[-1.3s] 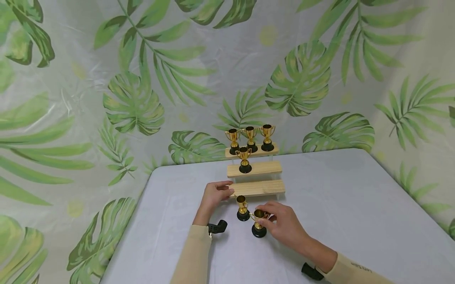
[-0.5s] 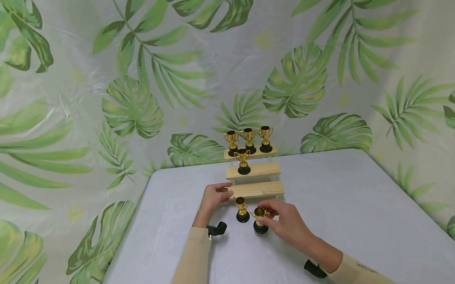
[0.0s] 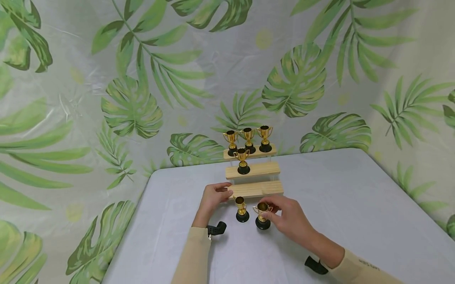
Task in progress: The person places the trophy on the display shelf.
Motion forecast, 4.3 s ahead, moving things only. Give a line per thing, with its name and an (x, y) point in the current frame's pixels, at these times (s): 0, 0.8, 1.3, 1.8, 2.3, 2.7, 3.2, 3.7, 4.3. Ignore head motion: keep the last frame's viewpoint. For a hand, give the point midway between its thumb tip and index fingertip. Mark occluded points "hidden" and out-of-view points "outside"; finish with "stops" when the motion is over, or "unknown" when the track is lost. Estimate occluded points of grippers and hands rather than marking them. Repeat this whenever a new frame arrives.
small gold trophy with black base: (263, 215) (267, 203) (267, 194) (266, 184) (264, 175) (264, 169) (263, 164) (262, 160) (261, 159)
right hand: (263, 209) (266, 195) (267, 187) (267, 176) (265, 167) (265, 160) (264, 154) (262, 149) (262, 149)

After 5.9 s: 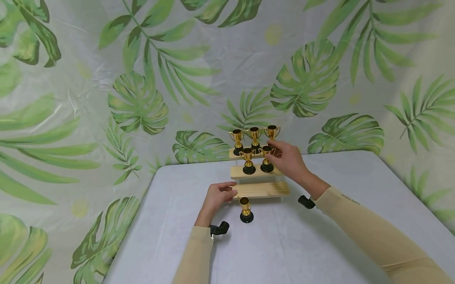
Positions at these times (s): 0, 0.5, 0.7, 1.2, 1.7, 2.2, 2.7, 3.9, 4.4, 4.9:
right hand: (268, 148) (268, 149) (268, 149) (270, 148) (270, 148) (273, 150) (270, 162) (254, 189) (248, 200) (246, 201)

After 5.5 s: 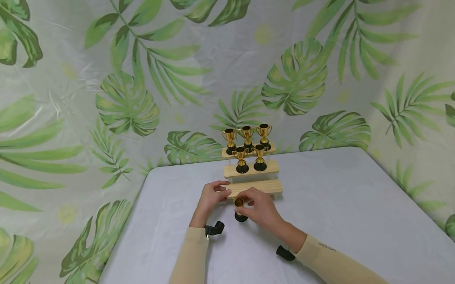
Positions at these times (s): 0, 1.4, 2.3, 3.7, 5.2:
small gold trophy with black base: (240, 209) (239, 210) (239, 210) (242, 204) (248, 188)
right hand: (239, 204) (238, 205) (238, 204) (241, 195) (247, 179)

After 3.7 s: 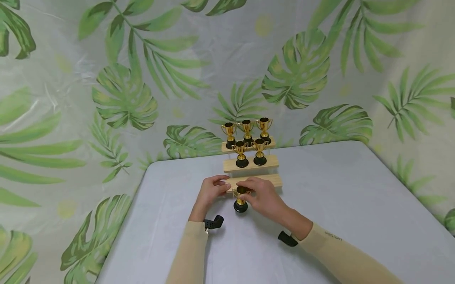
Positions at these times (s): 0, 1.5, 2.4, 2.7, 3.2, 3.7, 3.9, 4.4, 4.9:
small gold trophy with black base: (241, 199) (247, 183) (250, 176) stops
right hand: (240, 191) (247, 174) (250, 167) (251, 165) (251, 166) (251, 167) (250, 167) (252, 165) (255, 166)

